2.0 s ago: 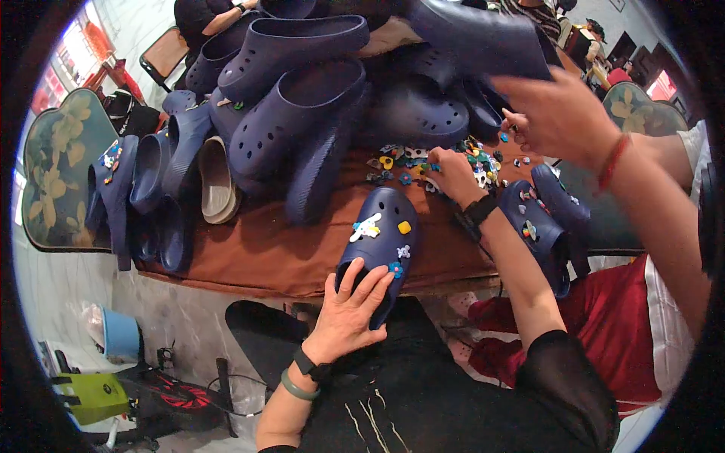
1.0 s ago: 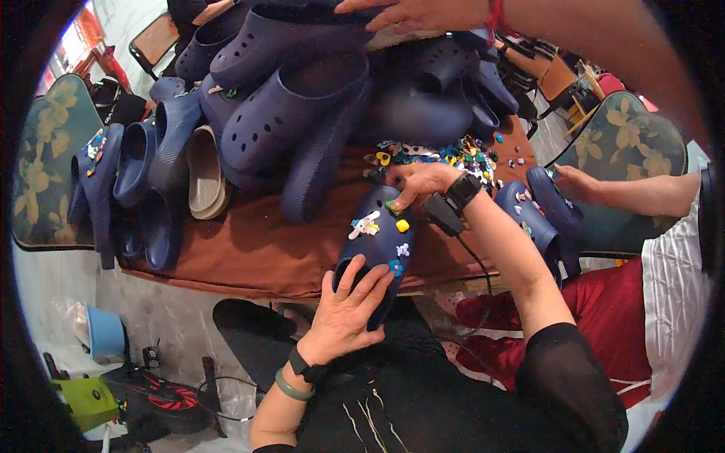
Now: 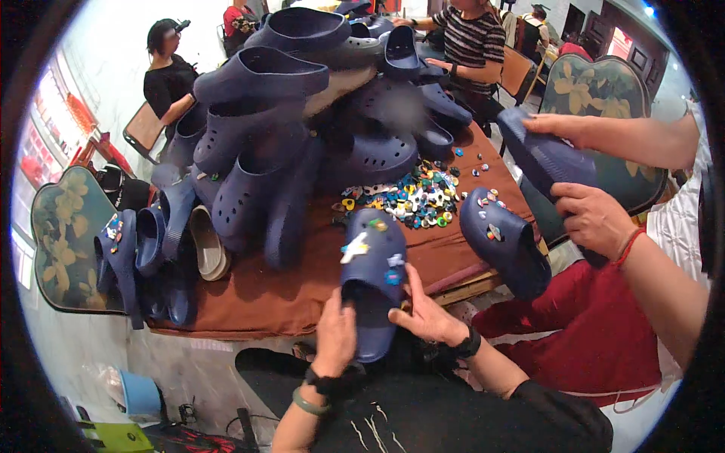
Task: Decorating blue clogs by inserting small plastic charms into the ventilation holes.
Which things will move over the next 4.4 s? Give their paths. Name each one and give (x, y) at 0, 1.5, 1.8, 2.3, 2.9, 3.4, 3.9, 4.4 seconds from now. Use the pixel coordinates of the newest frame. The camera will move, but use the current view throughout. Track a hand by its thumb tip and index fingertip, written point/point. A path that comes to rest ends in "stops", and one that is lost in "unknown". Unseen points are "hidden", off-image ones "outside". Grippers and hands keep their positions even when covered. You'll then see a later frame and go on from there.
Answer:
navy clog: (252, 190) (252, 190) (249, 188) (305, 269) (371, 280) (362, 276) stops
yellow charm: hidden hidden hidden (437, 270) (400, 283) (379, 273) (374, 272) (380, 281)
left hand: (351, 306)/(344, 287) (235, 235)/(211, 231) (218, 216)/(229, 216) (221, 293)/(226, 250) (364, 298)/(344, 253) (386, 353)/(364, 295) (390, 349)/(366, 293) (384, 345)/(367, 293)
right hand: (389, 306)/(408, 260) (545, 172)/(524, 178) (474, 242)/(465, 233) (433, 275)/(432, 264) (401, 291)/(397, 279) (381, 285)/(382, 277) (390, 298)/(378, 281) (413, 223)/(412, 214)

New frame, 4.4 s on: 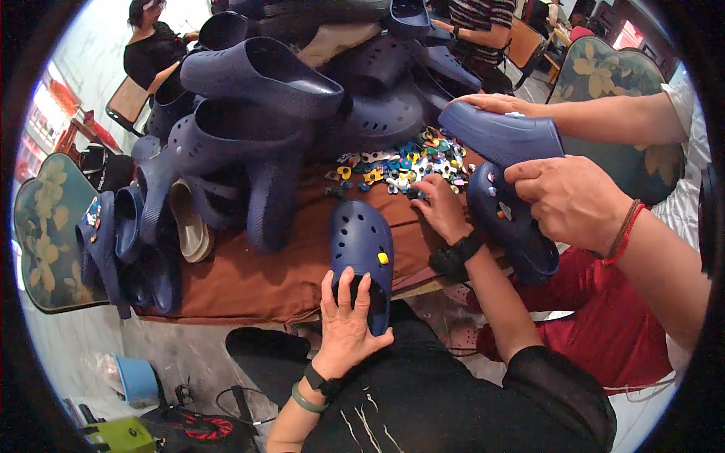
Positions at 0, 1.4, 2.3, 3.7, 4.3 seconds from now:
right hand: (417, 195)/(418, 185) (367, 259)/(357, 254) (388, 237)/(380, 230) (381, 242)/(370, 233) (372, 237)/(372, 229)

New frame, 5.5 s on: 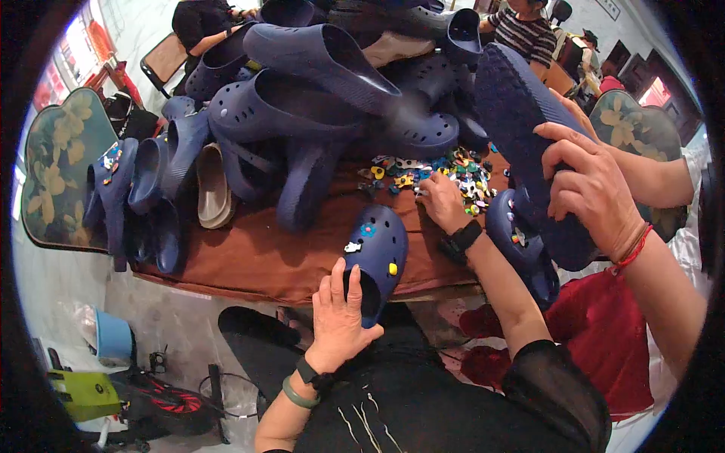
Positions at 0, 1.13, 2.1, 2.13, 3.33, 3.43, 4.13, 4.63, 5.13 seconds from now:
white and yellow character charm: hidden hidden (429, 221) (429, 221) (385, 220) (382, 222) stops
right hand: (423, 195)/(423, 189) (427, 218)/(427, 210) (398, 260)/(393, 239) (397, 261)/(391, 240) (397, 232)/(397, 220) (394, 237)/(392, 223) (392, 241)/(393, 230) (386, 229)/(388, 212) (381, 229)/(385, 208)

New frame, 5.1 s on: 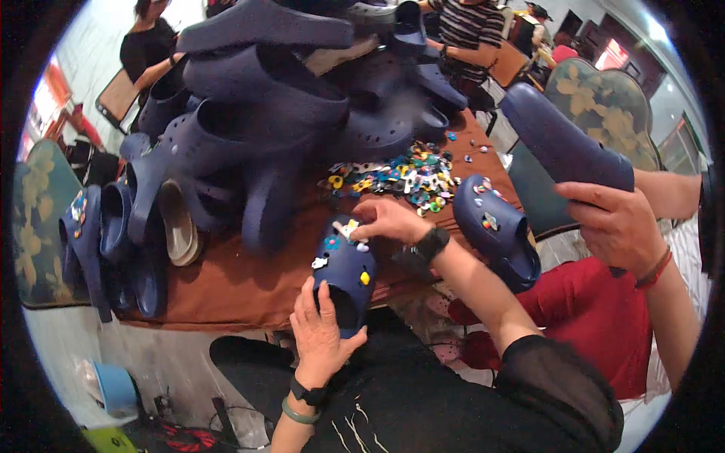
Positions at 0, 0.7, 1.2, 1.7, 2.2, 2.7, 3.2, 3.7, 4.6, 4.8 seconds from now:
navy clog: (344, 272) (428, 215) (472, 199) (513, 184) stops
navy clog: (266, 28) (266, 28) (266, 28) (295, 6) (349, 314) (339, 279) (343, 267) (342, 260) (345, 264) (338, 269)
white and yellow character charm: (348, 229) (181, 231) stops
red charm: hidden hidden hidden hidden hidden hidden hidden (368, 241) (318, 262) (319, 261)
left hand: (359, 333)/(319, 282) (404, 297)/(402, 264) (283, 134)/(290, 104) (276, 29)/(298, 3) (324, 389)/(334, 386) (320, 351)/(329, 336) (377, 335)/(348, 276) (376, 335)/(349, 279) (382, 335)/(356, 280) (377, 334)/(349, 280)
right hand: (352, 237)/(354, 215) (446, 237)/(451, 205) (577, 221)/(535, 240) (505, 211)/(511, 196) (338, 220)/(328, 210) (378, 211)/(375, 202) (372, 205)/(379, 197) (371, 240)/(368, 240) (327, 262)/(329, 256) (324, 265)/(322, 260)

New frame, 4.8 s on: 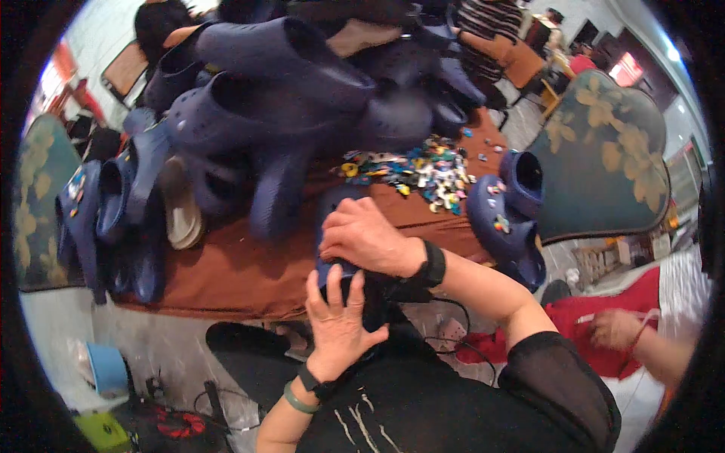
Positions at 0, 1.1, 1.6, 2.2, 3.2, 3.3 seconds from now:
navy clog: (522, 183) (535, 192) (533, 199) hidden hidden hidden
navy clog: (346, 260) (352, 252) (351, 252) (362, 251) (351, 276) (351, 276)
navy clog with charms: (504, 230) (504, 230) (504, 230) (533, 225) hidden hidden
left hand: (381, 329)/(358, 273) (374, 329)/(349, 273) (371, 330)/(342, 275) (396, 324)/(370, 269) unknown
right hand: (331, 256)/(330, 250) (551, 221)/(552, 215) (531, 230)/(537, 199) (545, 220)/(544, 203) (432, 180)/(441, 161) (452, 172)/(467, 151)

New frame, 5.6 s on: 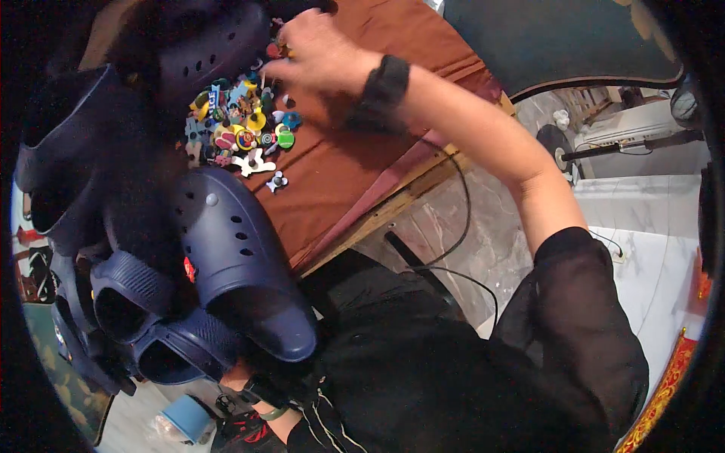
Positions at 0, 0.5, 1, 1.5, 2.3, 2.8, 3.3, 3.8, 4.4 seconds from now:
navy clog: (130, 297) (130, 299) (168, 236) (179, 203) (327, 110) (422, 74) stops
navy clog: (240, 260) (240, 260) (240, 260) (240, 260) (243, 258) (242, 233) (242, 233) hidden hidden
navy clog with charms: (187, 345) (187, 354) (202, 315) (199, 297) (396, 68) (362, 87) stops
left hand: (215, 350)/(202, 345) (227, 347)/(210, 338) (189, 361)/(183, 323) (188, 363)/(179, 323) (218, 281)/(172, 266) (198, 291)/(140, 267) (354, 232)/(357, 157) (360, 259)/(350, 237) (345, 247)/(363, 241)
right hand: (272, 82)/(289, 42) (254, 70)/(270, 43) (204, 358)/(160, 319) (168, 322)/(161, 311) (448, 55)/(452, 52) (442, 251)/(440, 249) (393, 249)/(387, 241) (389, 263)/(382, 253) (362, 255)/(355, 251)

